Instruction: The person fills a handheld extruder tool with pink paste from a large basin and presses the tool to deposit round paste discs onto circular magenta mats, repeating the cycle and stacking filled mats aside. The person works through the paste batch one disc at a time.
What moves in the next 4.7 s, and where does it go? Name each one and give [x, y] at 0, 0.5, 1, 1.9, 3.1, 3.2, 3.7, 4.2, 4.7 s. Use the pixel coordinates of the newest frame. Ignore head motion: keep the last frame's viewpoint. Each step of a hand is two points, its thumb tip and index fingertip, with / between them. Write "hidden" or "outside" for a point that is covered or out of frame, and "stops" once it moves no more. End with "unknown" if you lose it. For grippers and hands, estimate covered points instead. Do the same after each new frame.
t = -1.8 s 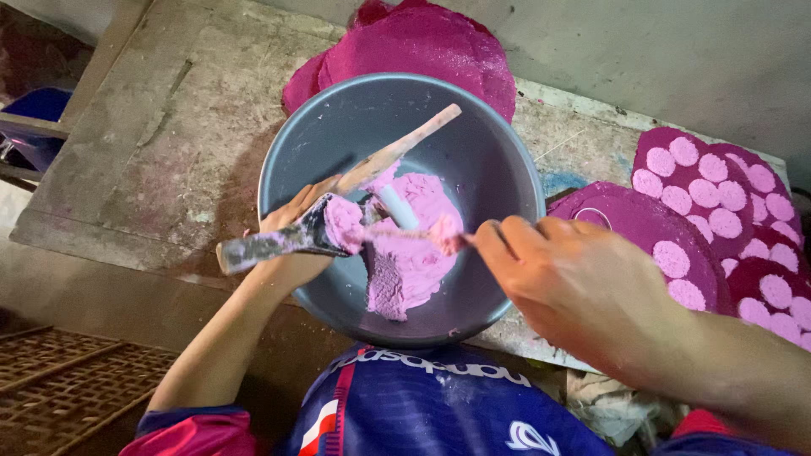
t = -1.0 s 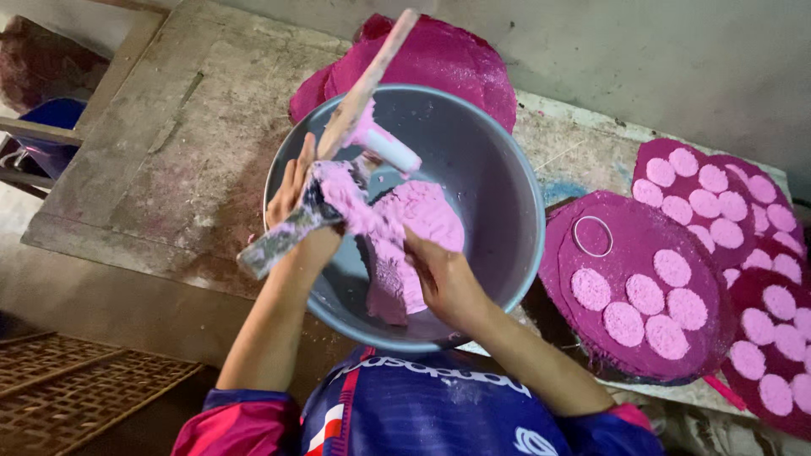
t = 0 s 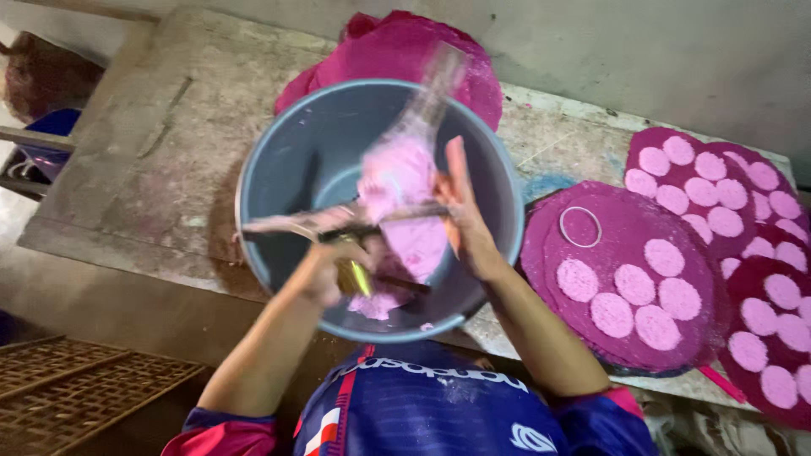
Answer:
wooden extruder press with brass nozzle: [370, 213] [517, 332] [588, 295] [663, 320] [634, 318] [629, 308] [574, 277] [595, 272] [594, 280]
round magenta mat with pink discs: [621, 276] [621, 276] [621, 276] [576, 279] [644, 259] stops
left hand: [368, 259]/[378, 240] [518, 344]/[496, 329] [571, 320]/[568, 299] [511, 309]/[494, 248] [558, 241]/[573, 220] [552, 232]/[566, 207] [492, 197]/[506, 199] [518, 192]/[533, 197] [518, 198]/[529, 203]
right hand: [459, 217]/[454, 149] [588, 376]/[617, 356] [690, 382]/[603, 328] [652, 408]/[647, 379] [709, 354]/[637, 364] [699, 336]/[645, 355] [628, 303]/[618, 357] [641, 301]/[635, 339] [638, 298]/[632, 349]

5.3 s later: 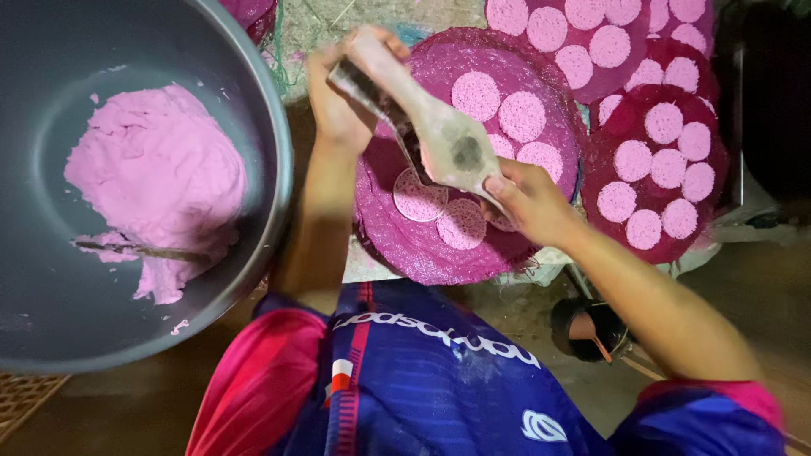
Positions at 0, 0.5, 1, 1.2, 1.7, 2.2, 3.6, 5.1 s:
wooden extruder press with brass nozzle: [444, 146] [548, 163] [592, 189] [572, 184] [465, 117] [461, 115] [439, 99] [586, 165]
thin white ring mold: [421, 194] [418, 194] [433, 142] [434, 146] [438, 147] [438, 147] [438, 147] [369, 139]
left hand: [337, 50]/[367, 44] [412, 226]/[416, 150] [434, 167]/[427, 96] [440, 147]/[426, 92] [347, 24]/[380, 46] [359, 39]/[379, 62] [366, 57]/[382, 52] [343, 134]/[342, 111]
right hand: [491, 175]/[474, 188] [587, 236]/[524, 194] [621, 263]/[564, 210] [612, 249]/[558, 214] [516, 129]/[519, 184] [501, 131]/[517, 161] [480, 129]/[482, 144] [607, 227]/[560, 198]

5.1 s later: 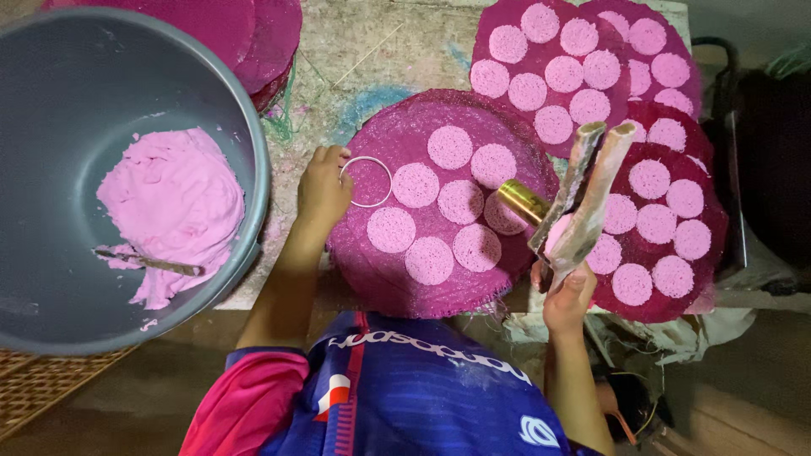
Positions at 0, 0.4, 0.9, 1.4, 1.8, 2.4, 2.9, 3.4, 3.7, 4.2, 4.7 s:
wooden extruder press with brass nozzle: [568, 215] [537, 209] [352, 366] [197, 360] [208, 239] [93, 197] [68, 209] [69, 200] [76, 206] [138, 205] [165, 213]
narrow metal spatula knife: [150, 262] [150, 262] [150, 262] [150, 262] [175, 252] [204, 241] [217, 246] [251, 265] [169, 225] [107, 236] [113, 224]
left hand: [345, 176]/[346, 157] [365, 185]/[361, 155] [320, 385]/[340, 363] [151, 340]/[166, 316] [220, 278]/[245, 269] [133, 231]/[123, 226] [117, 229]/[99, 220] [110, 215]/[86, 195] [113, 212]/[50, 155] [164, 234]/[145, 191] [178, 233]/[181, 201]
right hand: [587, 277]/[547, 248] [534, 265]/[522, 253] [414, 375]/[413, 311] [267, 415]/[302, 369] [246, 191]/[200, 175] [264, 251]/[257, 227] [254, 244]/[244, 220] [288, 272]/[273, 264] [263, 213]/[260, 205] [217, 249]/[185, 225] [174, 248]/[158, 228]

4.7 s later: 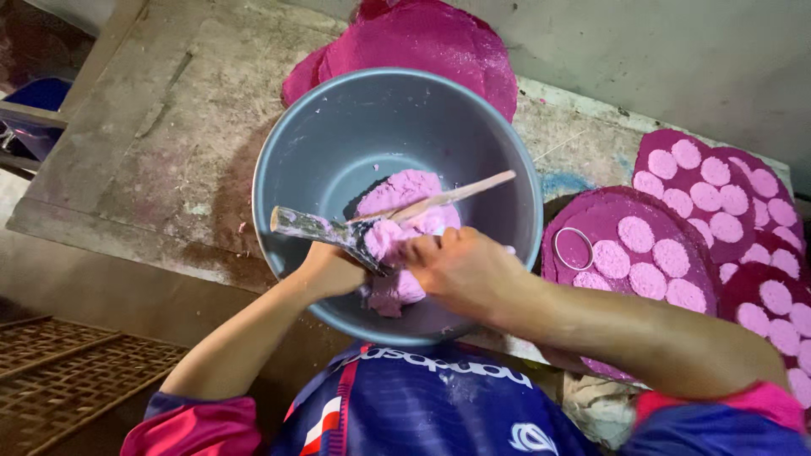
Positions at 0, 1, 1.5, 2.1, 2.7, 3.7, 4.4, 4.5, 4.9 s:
wooden extruder press with brass nozzle: [374, 233] [326, 170] [312, 148] [460, 257] [549, 348] [693, 321] [643, 351] [645, 349] [614, 319]
narrow metal spatula knife: [405, 235] [381, 219] [377, 225] [367, 284] stops
round magenta mat with pink discs: [630, 272] [630, 272] [630, 272] [630, 272] [630, 272] [568, 284] [657, 274] stops
left hand: [381, 253]/[388, 226] [340, 181]/[320, 140] [323, 163]/[297, 127] [434, 305]/[455, 276] [548, 353]/[524, 325] [473, 267]/[479, 253] [563, 262]/[608, 238] [570, 261]/[595, 248] [536, 240]/[551, 228]
right hand: [426, 267]/[418, 246] [397, 247]/[393, 214] [402, 253]/[398, 234] [546, 228]/[546, 139] [610, 388]/[632, 344] [685, 389]/[648, 328] [717, 402]/[625, 403] [718, 390]/[637, 397] [676, 352]/[622, 379]

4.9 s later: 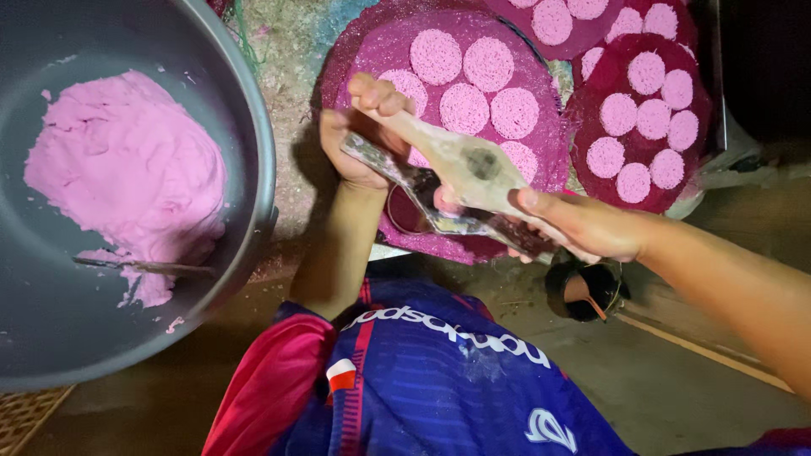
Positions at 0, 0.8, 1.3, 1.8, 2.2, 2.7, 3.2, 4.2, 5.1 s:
wooden extruder press with brass nozzle: [459, 180] [438, 165] [445, 170] [433, 155] [486, 181] [526, 80] outside [225, 15] [225, 15]
thin white ring mold: [412, 208] [412, 208] [412, 208] [412, 208] [412, 208] [366, 210] [290, 233] hidden [313, 223]
round magenta mat with pink discs: [450, 127] [450, 127] [450, 127] [450, 127] [450, 127] [450, 127] [450, 127] [437, 138] [590, 70]
left hand: [341, 117]/[353, 94] [331, 73]/[346, 78] [340, 90]/[357, 93] [320, 63]/[345, 70] [410, 212]/[375, 152] [383, 230]/[330, 178] [313, 242]/[254, 210] [335, 125]/[320, 87] [429, 12]/[421, 9]
right hand: [525, 194]/[491, 231] [487, 190]/[498, 221] [493, 188]/[501, 233] [476, 180]/[479, 203] [558, 263]/[494, 223] [528, 151]/[488, 127] [220, 24]/[246, 6] [505, 125]/[520, 112] [629, 24]/[632, 17]

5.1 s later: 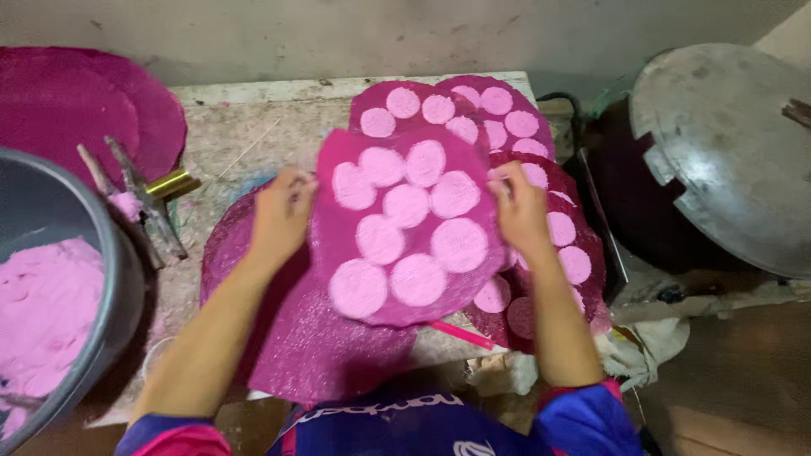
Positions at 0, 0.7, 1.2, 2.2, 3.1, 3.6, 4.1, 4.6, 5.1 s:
wooden extruder press with brass nozzle: [133, 203] [133, 203] [133, 203] [138, 190] [239, 193] [238, 277] [245, 278] [232, 280] [243, 264]
thin white ring mold: [162, 360] [162, 360] [162, 360] [236, 339] [289, 294] [300, 294] stops
round magenta mat with pink discs: [405, 225] [465, 193] [473, 187] stops
plain round magenta mat: [310, 317] [310, 317] [306, 283] [269, 251] stops
left hand: [315, 183]/[312, 181] [370, 153]/[363, 139] [246, 363]/[216, 346] [257, 362]/[258, 355] [299, 291]/[273, 243] [184, 226]/[209, 232] [213, 230]/[229, 243] [184, 225]/[207, 238] [201, 213]/[220, 223]
right hand: [493, 180]/[496, 174] [521, 206]/[525, 198] [433, 300]/[428, 294] [212, 227]/[212, 197] [368, 200]/[350, 224] [361, 252]/[392, 292] [338, 265]/[383, 290] [334, 269]/[366, 296] [338, 251]/[373, 276]

